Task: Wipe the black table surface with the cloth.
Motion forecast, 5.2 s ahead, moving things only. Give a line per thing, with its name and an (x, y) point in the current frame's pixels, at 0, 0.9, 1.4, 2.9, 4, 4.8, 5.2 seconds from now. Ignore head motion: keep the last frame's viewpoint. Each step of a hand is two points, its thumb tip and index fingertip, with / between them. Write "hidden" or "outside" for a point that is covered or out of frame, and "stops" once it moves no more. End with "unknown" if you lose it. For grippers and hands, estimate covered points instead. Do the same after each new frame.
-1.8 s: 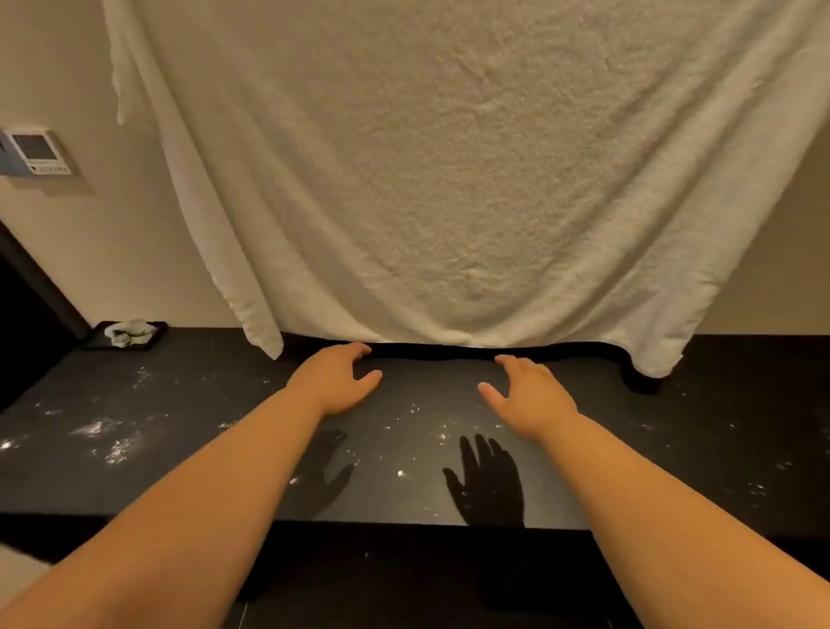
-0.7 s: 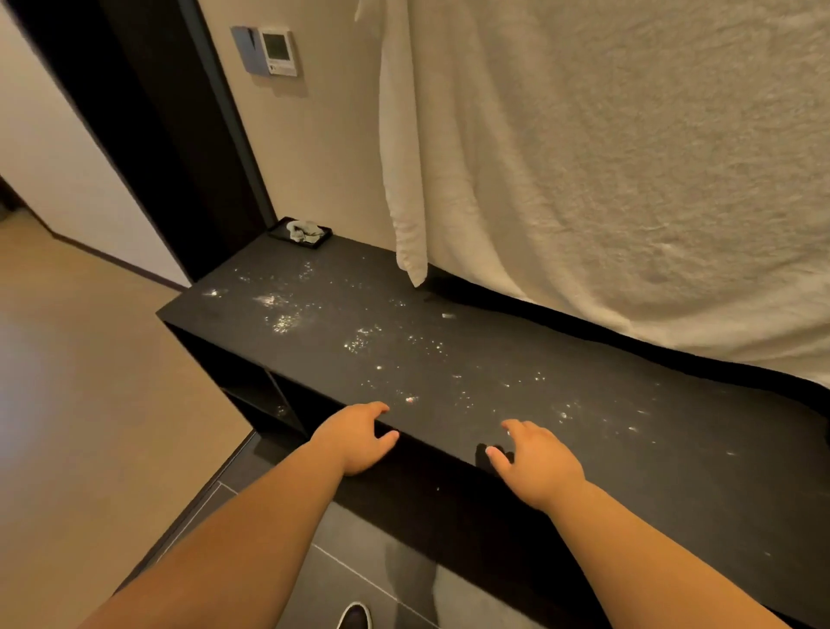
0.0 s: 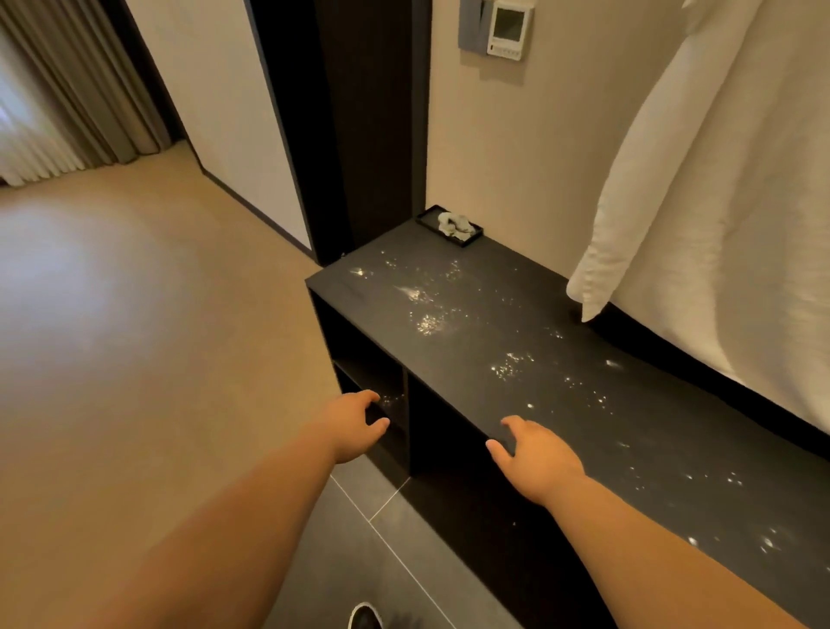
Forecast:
small gray cleaning cloth: (455, 226) (455, 226) (455, 226) (450, 219) (437, 252) (440, 267) (425, 260)
left hand: (385, 417)/(373, 393) (329, 315)/(325, 301) (357, 260)/(353, 255) (405, 233)/(412, 228) (386, 238)/(394, 230) (385, 251)/(392, 235) (384, 250)/(389, 232)
right hand: (491, 437)/(504, 414) (404, 323)/(416, 320) (421, 269)/(428, 277) (446, 215)/(451, 222) (433, 252)/(448, 241) (427, 259)/(447, 247) (409, 250)/(429, 239)

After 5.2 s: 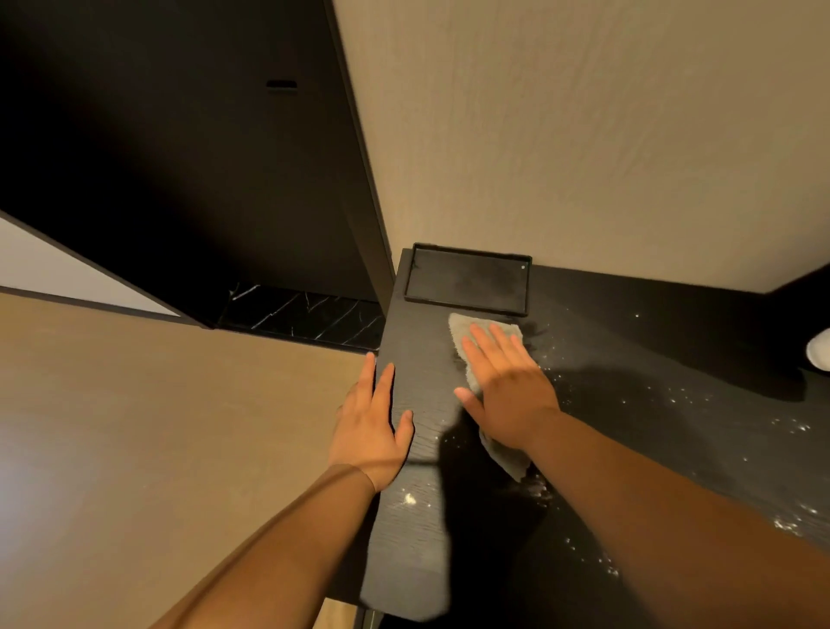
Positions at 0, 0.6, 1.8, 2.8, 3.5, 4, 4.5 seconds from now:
small gray cleaning cloth: (492, 386) (492, 379) (422, 365) (417, 365) (427, 408) (425, 443) (410, 453)
left hand: (408, 409)/(386, 362) (397, 420)/(374, 371) (395, 418)/(365, 371) (395, 415)/(362, 371) (396, 416)/(365, 373) (378, 437)/(370, 407) (358, 494)/(351, 471)
right hand: (458, 389)/(467, 337) (447, 372)/(475, 325) (394, 370)/(394, 318) (392, 356)/(382, 321) (415, 402)/(394, 370) (419, 427)/(399, 390) (405, 431)/(384, 397)

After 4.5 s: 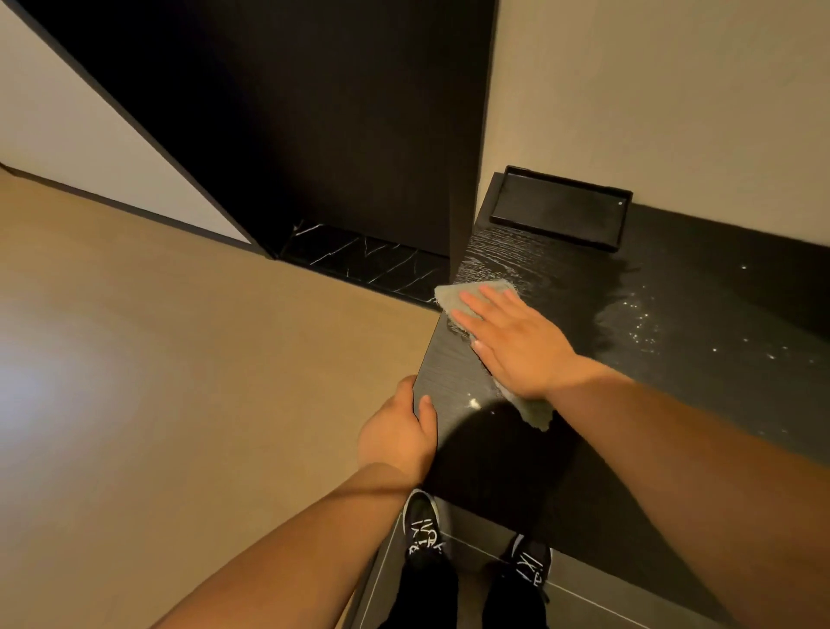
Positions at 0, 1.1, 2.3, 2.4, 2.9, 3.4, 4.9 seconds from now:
small gray cleaning cloth: (495, 345) (508, 344) (461, 436) (468, 434) (434, 435) (419, 442) (546, 463)
left hand: (424, 392)/(417, 375) (425, 389)/(417, 381) (409, 408)/(423, 389) (409, 413)/(422, 389) (386, 429)/(392, 408) (362, 425)/(378, 406) (501, 427)/(486, 371)
right hand: (479, 341)/(461, 307) (486, 335)/(474, 304) (436, 429)/(444, 385) (446, 433)/(450, 386) (408, 446)/(414, 397) (389, 465)/(400, 417) (513, 473)/(535, 420)

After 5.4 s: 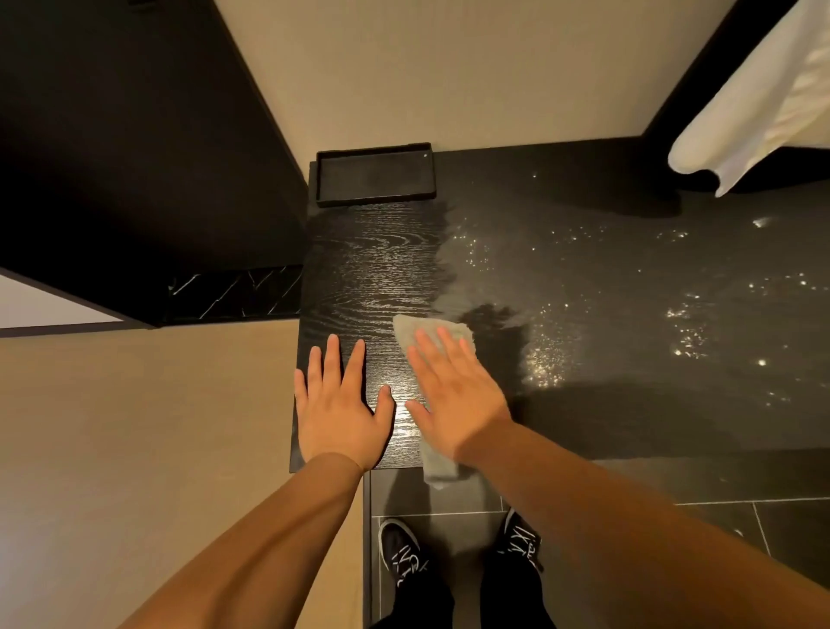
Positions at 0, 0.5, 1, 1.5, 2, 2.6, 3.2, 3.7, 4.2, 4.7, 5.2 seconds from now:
small gray cleaning cloth: (440, 389) (468, 372) (503, 383) (525, 390) (547, 382) (493, 362) (480, 343) (484, 315) (494, 287) (491, 295) (478, 299)
left hand: (384, 384)/(355, 342) (380, 384)/(356, 342) (379, 387)/(356, 344) (378, 387)/(356, 345) (378, 386)/(355, 343) (406, 332)/(386, 291) stops
right hand: (409, 397)/(413, 343) (429, 381)/(452, 329) (465, 387)/(487, 338) (484, 391)/(515, 347) (510, 373)/(544, 336) (464, 368)/(472, 319) (455, 343)/(453, 300) (458, 312)/(450, 270) (468, 287)/(464, 242) (465, 301)/(457, 259) (454, 311)/(438, 261)

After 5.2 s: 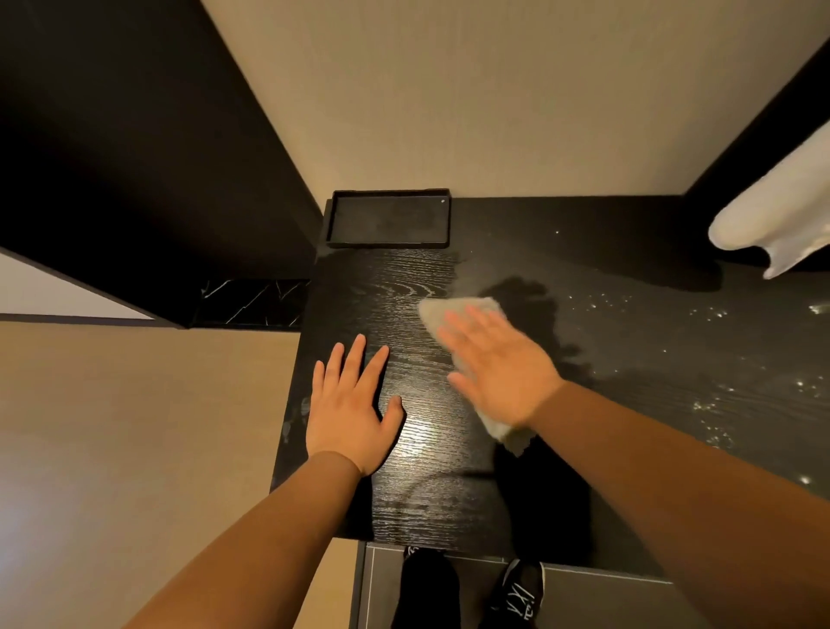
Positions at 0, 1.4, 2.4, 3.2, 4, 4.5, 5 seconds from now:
small gray cleaning cloth: (479, 364) (462, 304) (480, 260) (492, 238) (522, 265) (557, 257) (605, 234)
left hand: (396, 393)/(383, 345) (409, 308)/(405, 267) (409, 308)/(406, 268) (409, 306)/(407, 264) (419, 295)/(408, 261) (491, 285)/(482, 253) (493, 283)/(489, 246)
right hand: (452, 374)/(441, 319) (426, 329)/(444, 282) (439, 279)/(462, 234) (458, 241)/(476, 212) (493, 282)/(503, 238) (530, 267)/(539, 232) (575, 233)/(579, 203)

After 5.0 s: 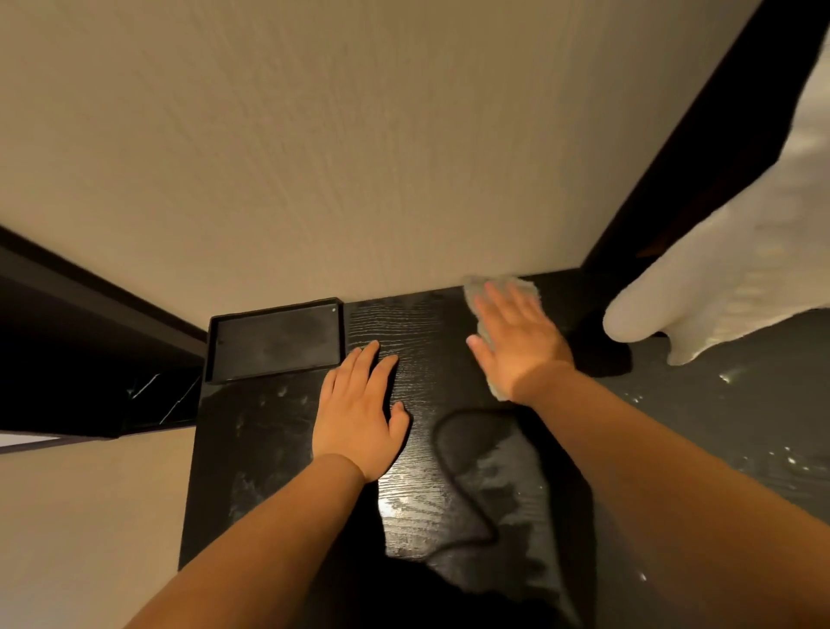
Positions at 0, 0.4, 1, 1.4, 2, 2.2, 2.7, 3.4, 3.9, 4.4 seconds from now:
small gray cleaning cloth: (506, 328) (483, 344) (478, 330) (520, 328) (597, 327) (549, 357) (554, 389) (520, 422) (471, 447) (504, 498)
right hand: (474, 336)/(477, 293) (454, 354)/(458, 310) (450, 332)/(449, 296) (487, 332)/(495, 291) (562, 336)/(589, 299) (516, 363)/(532, 322) (516, 395)/(542, 353) (497, 451)/(510, 399) (450, 480)/(459, 426) (469, 540)/(484, 479)

